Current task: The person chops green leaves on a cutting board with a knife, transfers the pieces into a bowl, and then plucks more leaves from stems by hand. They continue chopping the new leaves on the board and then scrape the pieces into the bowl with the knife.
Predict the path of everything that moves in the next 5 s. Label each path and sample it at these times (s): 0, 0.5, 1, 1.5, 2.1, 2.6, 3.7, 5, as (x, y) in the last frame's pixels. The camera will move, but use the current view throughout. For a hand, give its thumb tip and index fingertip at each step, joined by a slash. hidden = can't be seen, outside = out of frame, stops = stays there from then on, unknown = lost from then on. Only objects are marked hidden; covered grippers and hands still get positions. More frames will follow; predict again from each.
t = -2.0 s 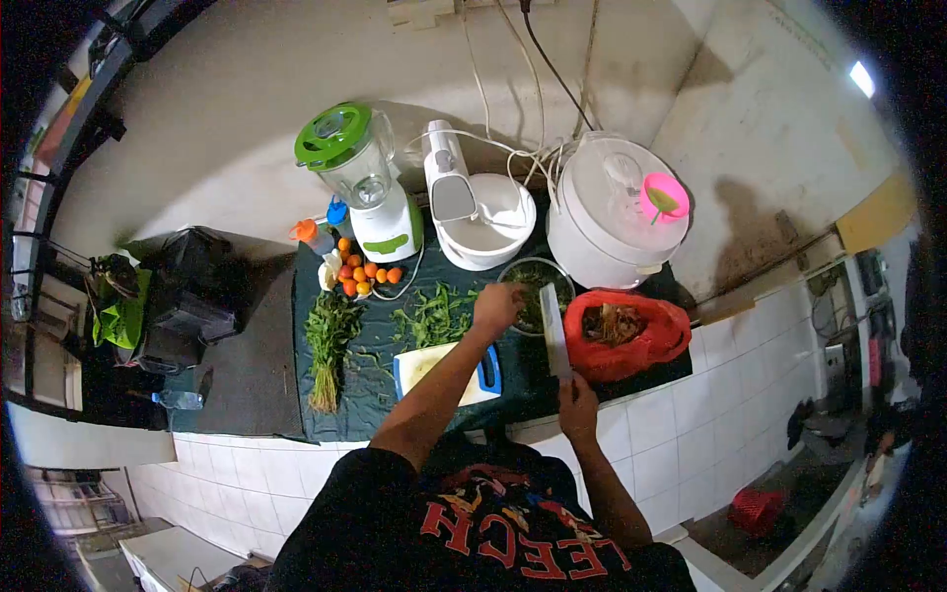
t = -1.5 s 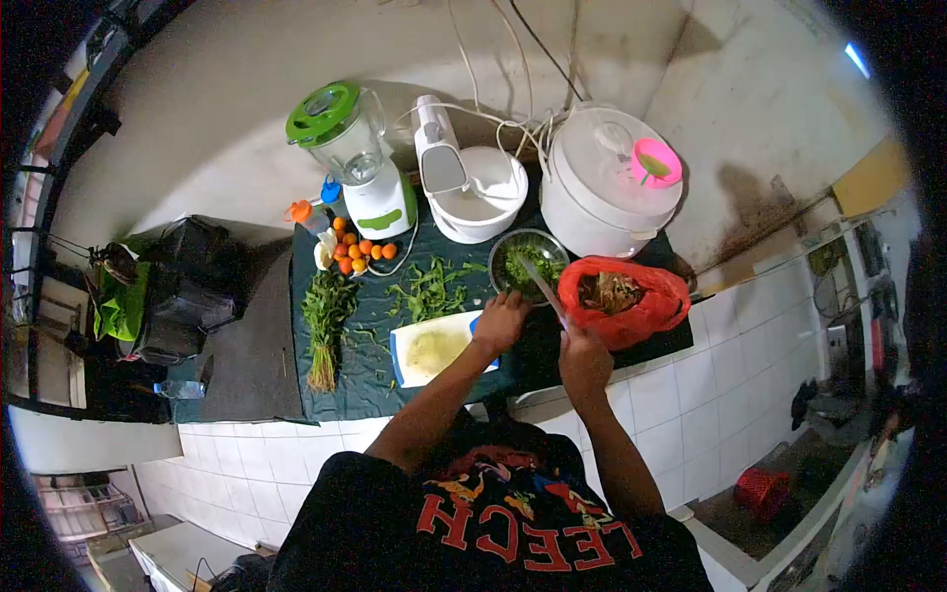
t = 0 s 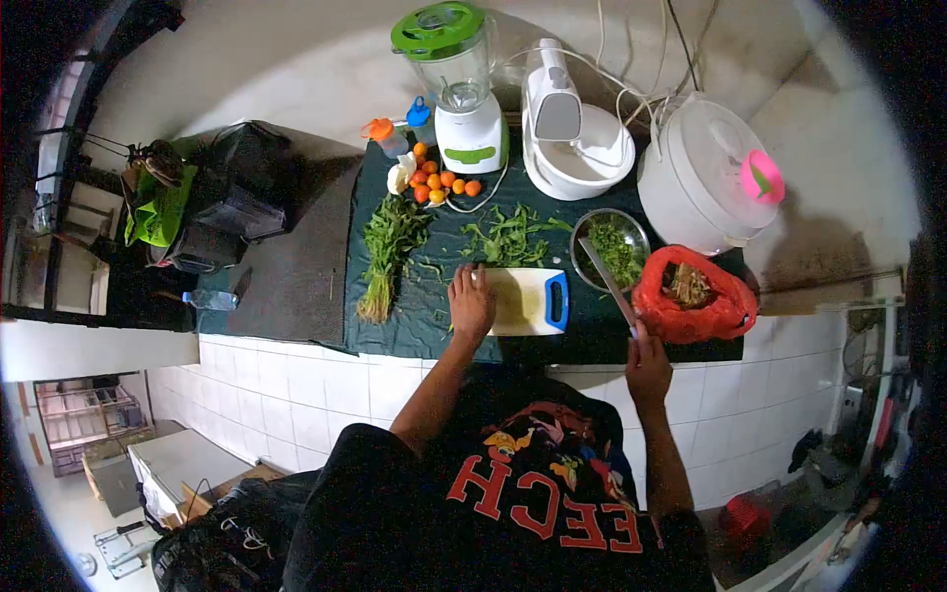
kitchen knife with lilac handle: (613, 289) (572, 290) (582, 296) (535, 281) (540, 290) (528, 304) (493, 296) (493, 296)
small bunch of green leaves: hidden hidden hidden hidden (459, 270) (473, 269) (495, 288) (488, 290)
left hand: (491, 287)/(480, 260) (485, 283)/(479, 272) (491, 289)/(466, 250) (485, 304)/(456, 256) (460, 278)/(461, 272) (469, 266)/(469, 264) (475, 280)/(483, 275) (495, 294)/(493, 273)
right hand: (633, 339)/(641, 318) (604, 329)/(608, 311) (610, 334)/(613, 314) (563, 295)/(553, 280) (578, 317)/(575, 300) (565, 334)/(562, 315) (510, 283)/(511, 275) (500, 306)/(498, 294)

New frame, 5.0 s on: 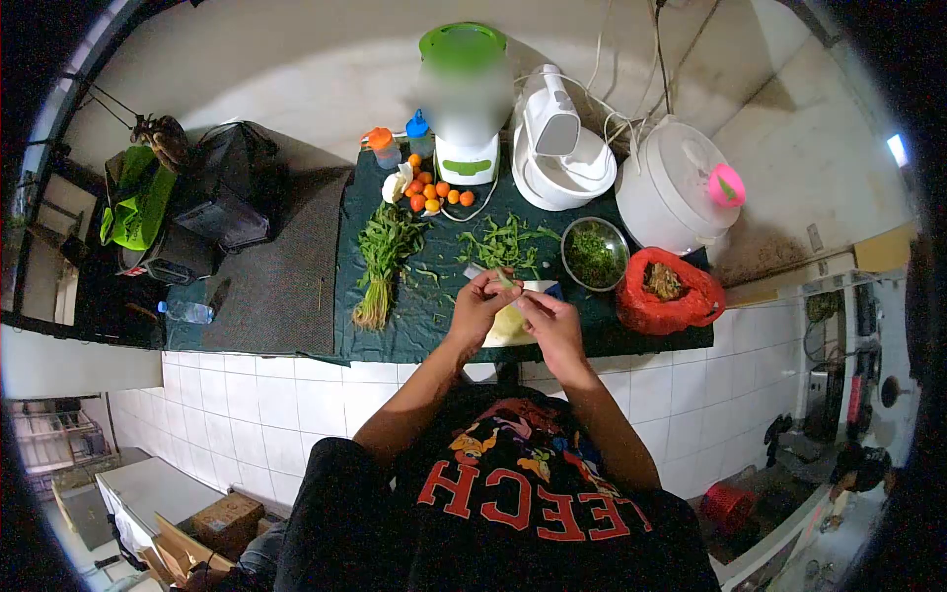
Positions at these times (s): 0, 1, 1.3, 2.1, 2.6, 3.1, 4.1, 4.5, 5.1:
small bunch of green leaves: (509, 284) (497, 326) (455, 329) (412, 297) (458, 293) (505, 294) (536, 307) (550, 311) (541, 296)
left hand: (517, 287)/(512, 269) (497, 328)/(502, 317) (452, 329)/(451, 321) (408, 292)/(416, 291) (447, 282)/(455, 278) (497, 272)/(502, 270) (536, 303)/(535, 310) (545, 318)/(543, 297) (528, 290)/(542, 296)
right hand: (522, 297)/(517, 288) (506, 322)/(512, 326) (456, 326)/(465, 336) (435, 262)/(434, 258) (458, 284)/(461, 279) (507, 285)/(508, 281) (548, 308)/(540, 300) (562, 311)/(559, 301) (562, 294)/(559, 287)

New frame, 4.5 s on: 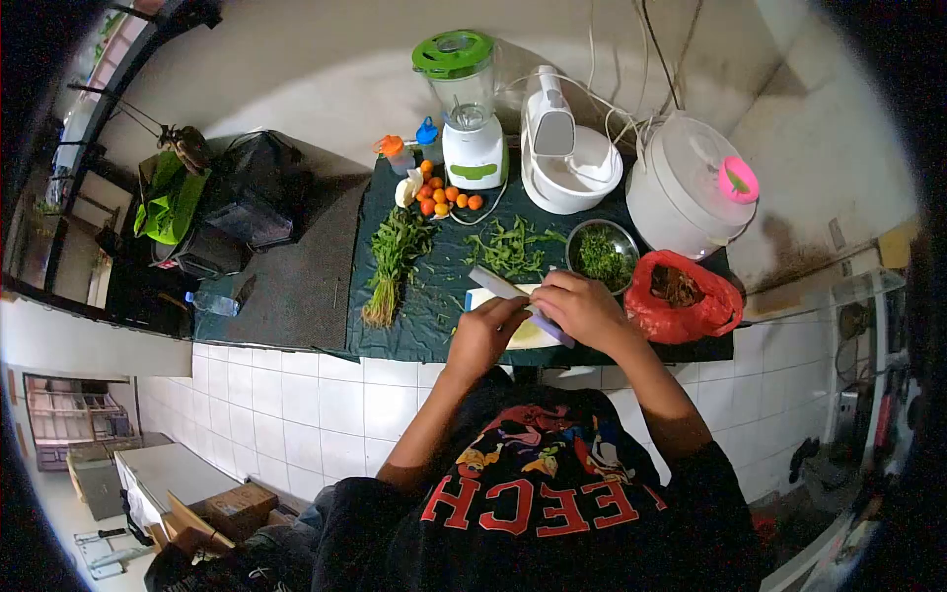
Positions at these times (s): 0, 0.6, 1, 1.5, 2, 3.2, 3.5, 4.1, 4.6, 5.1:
small bunch of green leaves: (530, 306) (517, 290) (505, 287) (506, 294) (507, 302) (515, 313) (527, 324) (524, 333) (544, 326) (532, 332)
left hand: (524, 314)/(523, 293) (504, 284)/(521, 291) (491, 280)/(507, 272) (490, 279)/(506, 276) (519, 298)/(506, 264) (519, 316)/(518, 307) (521, 316)/(523, 320) (521, 327)/(526, 325) (531, 340)/(535, 326) (526, 338)/(533, 330)
right hand: (541, 307)/(539, 296) (534, 287)/(533, 280) (517, 290)/(519, 285) (509, 310)/(508, 304) (525, 311)/(513, 291) (532, 315)/(534, 309) (533, 325)/(525, 311) (534, 329)/(534, 323) (546, 328)/(549, 327) (544, 341)/(535, 326)

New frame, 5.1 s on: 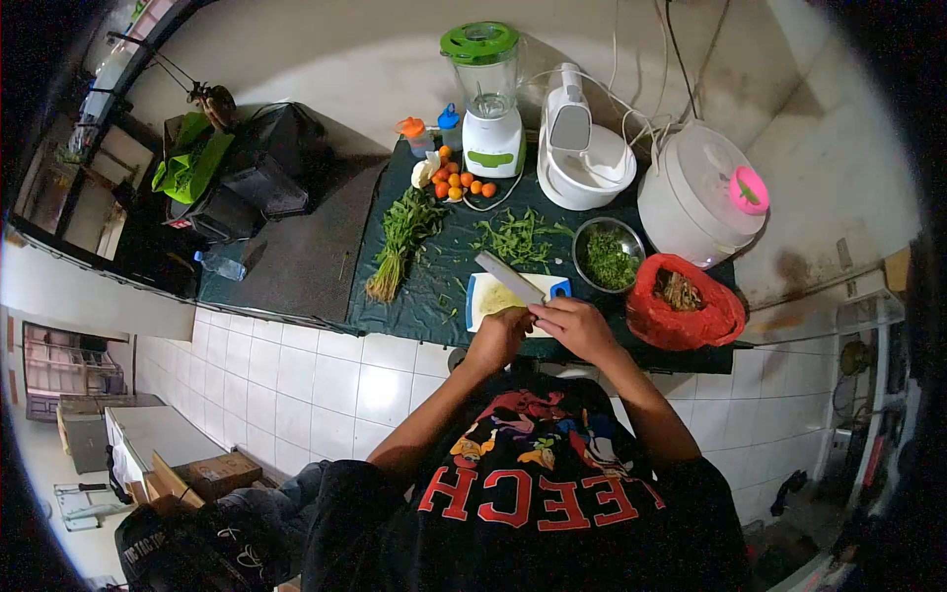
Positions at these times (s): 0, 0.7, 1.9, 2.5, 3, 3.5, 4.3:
kitchen knife with lilac handle: (518, 284) (518, 284) (514, 281) (537, 303) (530, 316) stops
small bunch of green leaves: (530, 314) (552, 310) (490, 326) (511, 292) stops
left hand: (523, 320)/(531, 313) (543, 325)/(546, 303) (495, 331)/(497, 326) (510, 297)/(511, 290) (516, 299)/(515, 293) (516, 300)/(515, 293) (508, 302)/(515, 290)
right hand: (541, 323)/(534, 307) (557, 315)/(557, 307) (549, 322)/(550, 309) (550, 358)/(559, 341) (542, 376)/(550, 347) (534, 380)/(542, 352) (532, 363)/(539, 344)

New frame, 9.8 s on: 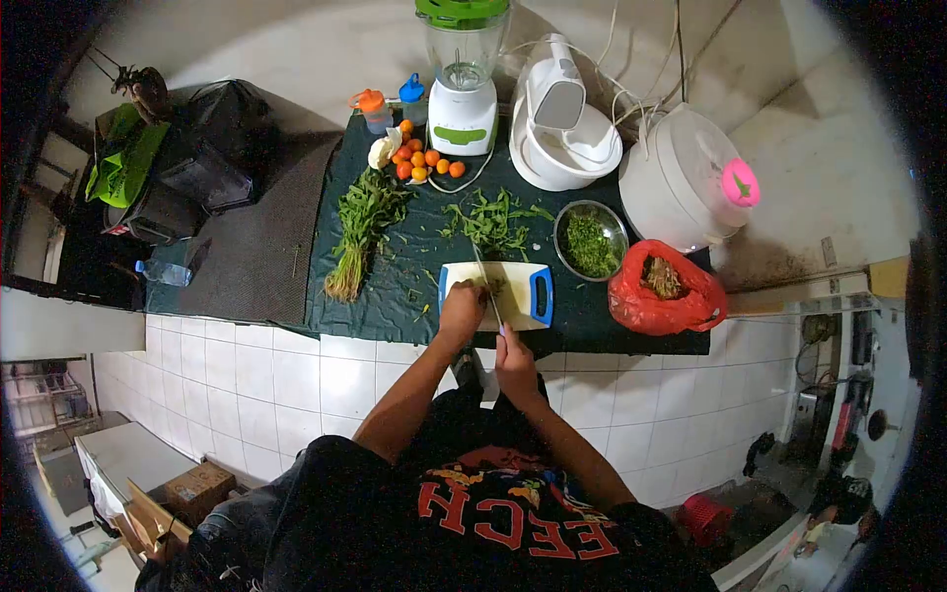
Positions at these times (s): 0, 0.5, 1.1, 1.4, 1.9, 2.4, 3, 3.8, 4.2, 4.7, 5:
kitchen knife with lilac handle: (488, 290) (488, 290) (488, 292) (486, 290) (487, 297) (487, 283) (480, 288) (507, 303) (490, 305) (498, 324) (500, 305)
left hand: (481, 297)/(482, 287) (480, 301)/(480, 295) (482, 296)/(476, 291) (483, 293)/(477, 288) (482, 303)/(481, 291) (476, 312)/(476, 305) (475, 314)/(481, 301) (475, 296)/(476, 288) (487, 320)/(482, 305) (495, 308)/(499, 289) (478, 312)/(474, 306)
right hand: (498, 335)/(505, 321) (499, 336)/(505, 321) (498, 336)/(504, 321) (496, 333)/(502, 317) (499, 344)/(503, 327) (496, 326)/(503, 311) (494, 331)/(499, 315) (516, 342)/(520, 326) (520, 346)/(525, 325) (519, 353)/(521, 331) (519, 347)/(524, 334)

